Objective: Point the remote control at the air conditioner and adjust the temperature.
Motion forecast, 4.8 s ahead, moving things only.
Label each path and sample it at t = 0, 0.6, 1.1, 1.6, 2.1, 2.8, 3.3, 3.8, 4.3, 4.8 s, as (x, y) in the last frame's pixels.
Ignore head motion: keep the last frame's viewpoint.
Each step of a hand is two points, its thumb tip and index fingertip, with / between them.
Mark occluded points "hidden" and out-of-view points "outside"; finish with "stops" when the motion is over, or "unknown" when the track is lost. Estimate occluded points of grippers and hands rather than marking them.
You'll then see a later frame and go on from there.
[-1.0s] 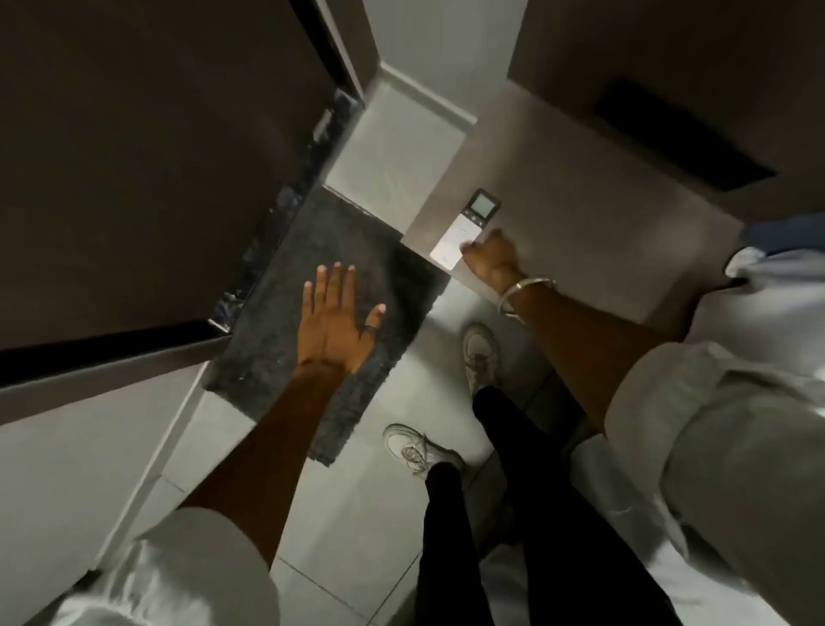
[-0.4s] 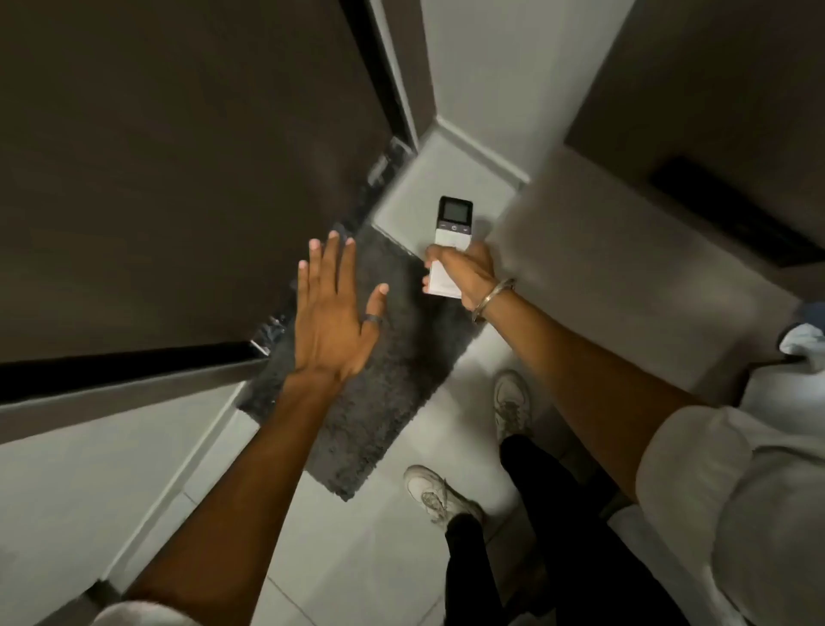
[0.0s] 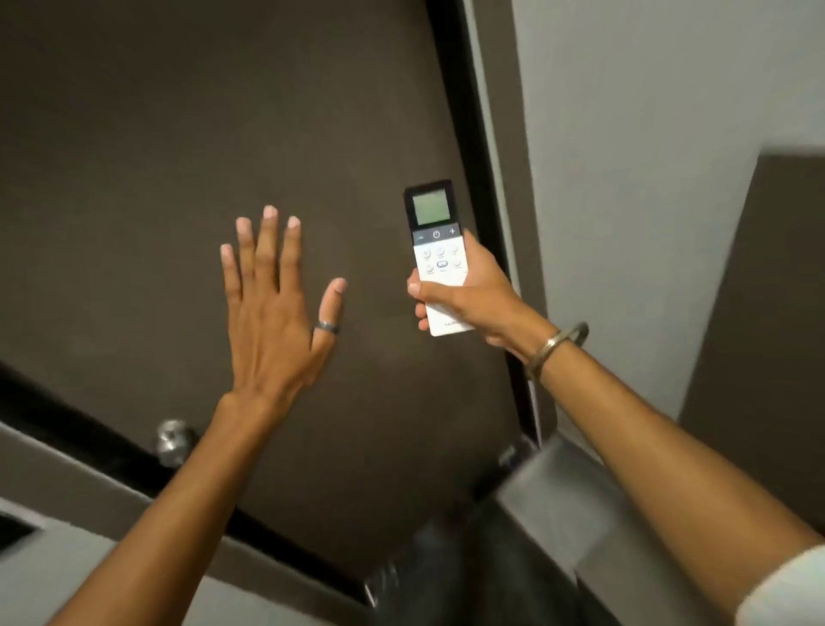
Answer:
white and black AC remote control: (440, 257) outside outside outside hidden hidden hidden hidden hidden hidden
right hand: (412, 295)/(425, 259) outside unknown

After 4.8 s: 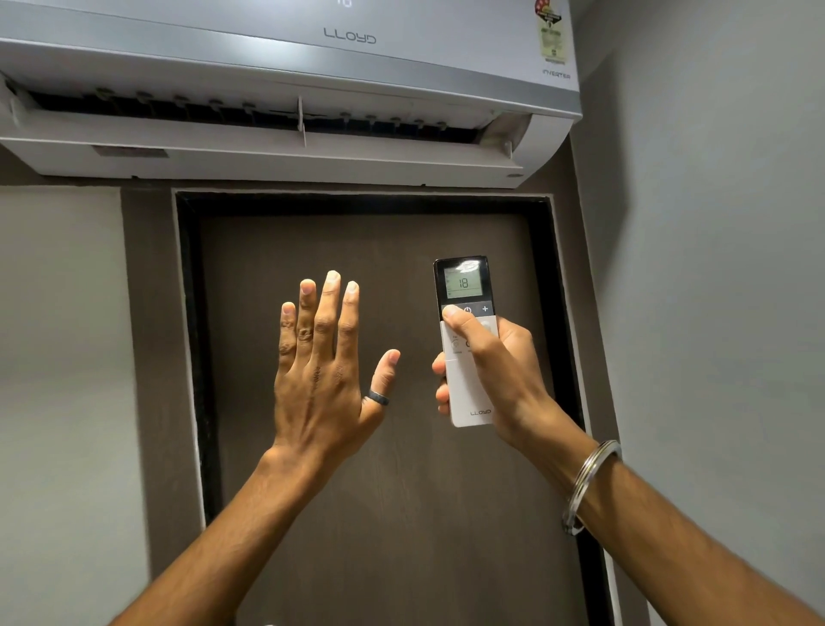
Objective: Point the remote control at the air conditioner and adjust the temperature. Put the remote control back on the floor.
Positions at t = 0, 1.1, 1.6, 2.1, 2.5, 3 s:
white and black AC remote control: (468, 342) (465, 343) (463, 344) (497, 496) outside outside
left hand: (388, 345)/(340, 283) (385, 339)/(336, 278) (388, 347)/(342, 286) (463, 509)/(422, 445) outside outside
right hand: (446, 307)/(450, 334) (442, 310)/(448, 335) (419, 336)/(440, 335) (471, 512)/(508, 495) outside outside

